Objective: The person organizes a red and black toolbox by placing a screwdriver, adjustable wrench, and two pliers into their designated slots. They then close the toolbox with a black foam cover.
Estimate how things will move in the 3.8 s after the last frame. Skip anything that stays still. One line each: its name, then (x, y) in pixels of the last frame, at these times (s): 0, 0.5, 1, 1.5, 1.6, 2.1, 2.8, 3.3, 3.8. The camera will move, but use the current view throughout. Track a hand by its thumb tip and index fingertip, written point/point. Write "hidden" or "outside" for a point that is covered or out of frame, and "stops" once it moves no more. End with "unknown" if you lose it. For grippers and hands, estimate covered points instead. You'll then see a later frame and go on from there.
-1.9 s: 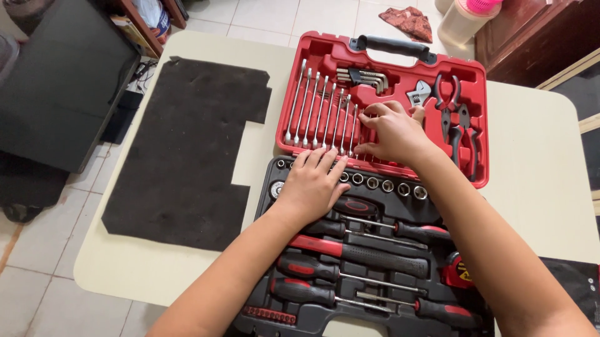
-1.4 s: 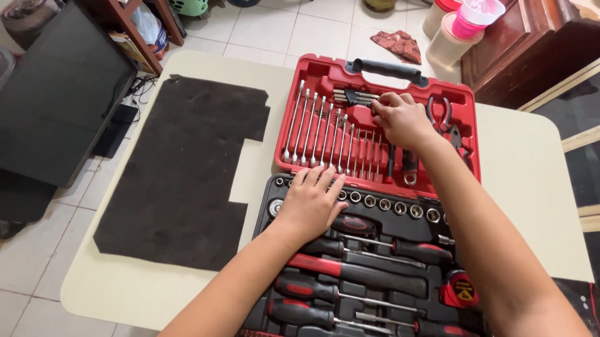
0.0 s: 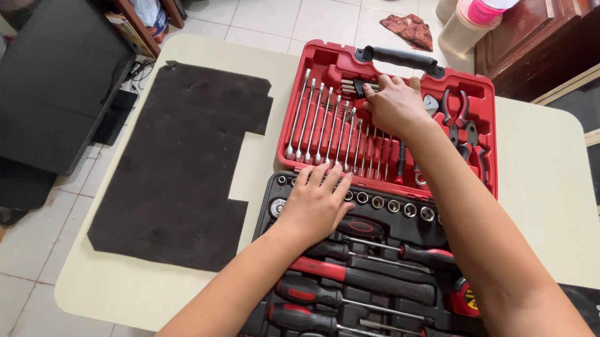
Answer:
left hand: (351, 205)/(350, 176) (351, 204)/(349, 175) (352, 205)/(350, 175) (353, 205)/(351, 176) (352, 204)/(351, 175) (353, 204)/(351, 177) (351, 206)/(344, 165) (352, 206)/(341, 166) (352, 207)/(340, 162)
right hand: (363, 105)/(366, 87) (364, 106)/(364, 90) (356, 149)/(359, 128) (346, 149)/(351, 121) (345, 154)/(349, 123) (336, 155)/(347, 114) (333, 133)/(338, 101) (341, 112)/(336, 95) (332, 96)/(325, 83)

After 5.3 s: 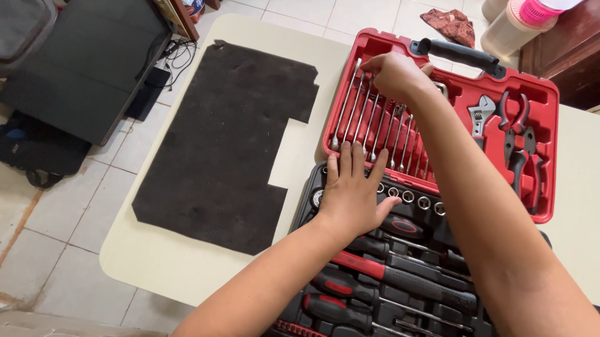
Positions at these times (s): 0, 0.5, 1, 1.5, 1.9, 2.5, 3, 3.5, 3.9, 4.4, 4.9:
black foam cover: (223, 146) (223, 146) (223, 146) (223, 146) (223, 146) (223, 146) (223, 146) (223, 146) (216, 161) (212, 83) outside
left hand: (399, 199)/(383, 150) (401, 199)/(381, 147) (399, 201)/(390, 158) (395, 198)/(395, 189) (393, 200)/(398, 186) (399, 203)/(407, 193) (358, 166)/(366, 159) (178, 203)/(144, 198) (141, 193)/(94, 182) (321, 197)/(312, 184) unknown
right hand: (395, 84)/(361, 69) (392, 79)/(355, 59) (391, 85)/(377, 61) (423, 218)/(408, 198) (439, 241)/(452, 204) (476, 258)/(495, 225) (492, 328)/(528, 285) outside outside outside outside

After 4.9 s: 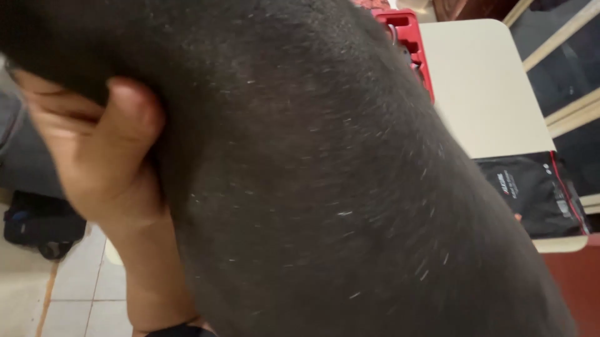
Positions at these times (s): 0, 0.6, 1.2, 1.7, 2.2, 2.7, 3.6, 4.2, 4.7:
black foam cover: (328, 178) (378, 191) (349, 191) (349, 178) (346, 178) (344, 179) (348, 182) (344, 178) (342, 177)
left hand: (137, 89)/(75, 22) (275, 142)/(260, 126) (266, 164)/(234, 114) (251, 155)/(247, 136) (252, 157)/(248, 141) (290, 175)/(276, 142) (322, 191)/(312, 150) stops
right hand: (479, 260)/(484, 232) (522, 208)/(448, 189) (454, 221)/(457, 195) (449, 215)/(455, 193) (447, 222)/(453, 199) (451, 219)/(467, 195) (415, 180)/(423, 144) (353, 209)/(344, 166) (358, 220)/(351, 170)

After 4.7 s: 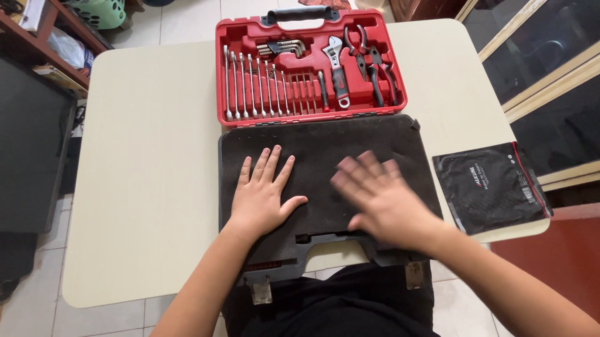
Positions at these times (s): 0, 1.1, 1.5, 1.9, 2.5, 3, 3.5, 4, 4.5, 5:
left hand: (306, 201)/(292, 159) (301, 231)/(280, 184) (300, 227)/(283, 184) (301, 228)/(284, 187) (301, 228)/(284, 187) (299, 227)/(286, 184) (297, 226)/(284, 184) (233, 219)/(213, 200) (263, 228)/(234, 198) (294, 253)/(264, 213)
right hand: (348, 228)/(337, 178) (383, 229)/(379, 187) (371, 225)/(372, 176) (364, 243)/(357, 198) (444, 178)/(460, 145) (407, 147)/(412, 117) (414, 129)/(414, 116) (406, 134)/(405, 124) (381, 167)/(381, 129) (348, 193)/(334, 153)

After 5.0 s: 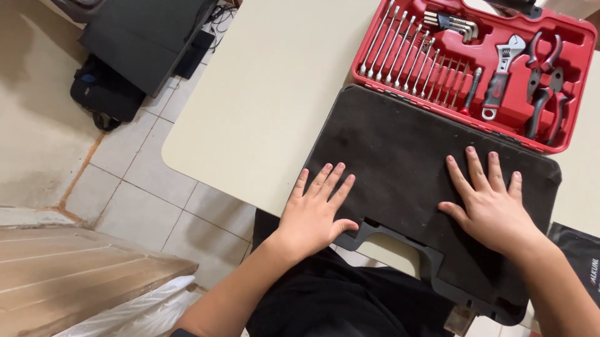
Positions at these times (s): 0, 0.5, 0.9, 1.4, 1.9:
left hand: (358, 227)/(352, 176) (383, 186)/(376, 136) (382, 184)/(376, 136) (383, 186)/(376, 137) (375, 187)/(376, 127)
right hand: (440, 204)/(449, 158) (419, 176)/(433, 134) (417, 177)/(431, 132) (408, 168)/(422, 124) (453, 194)/(483, 148)

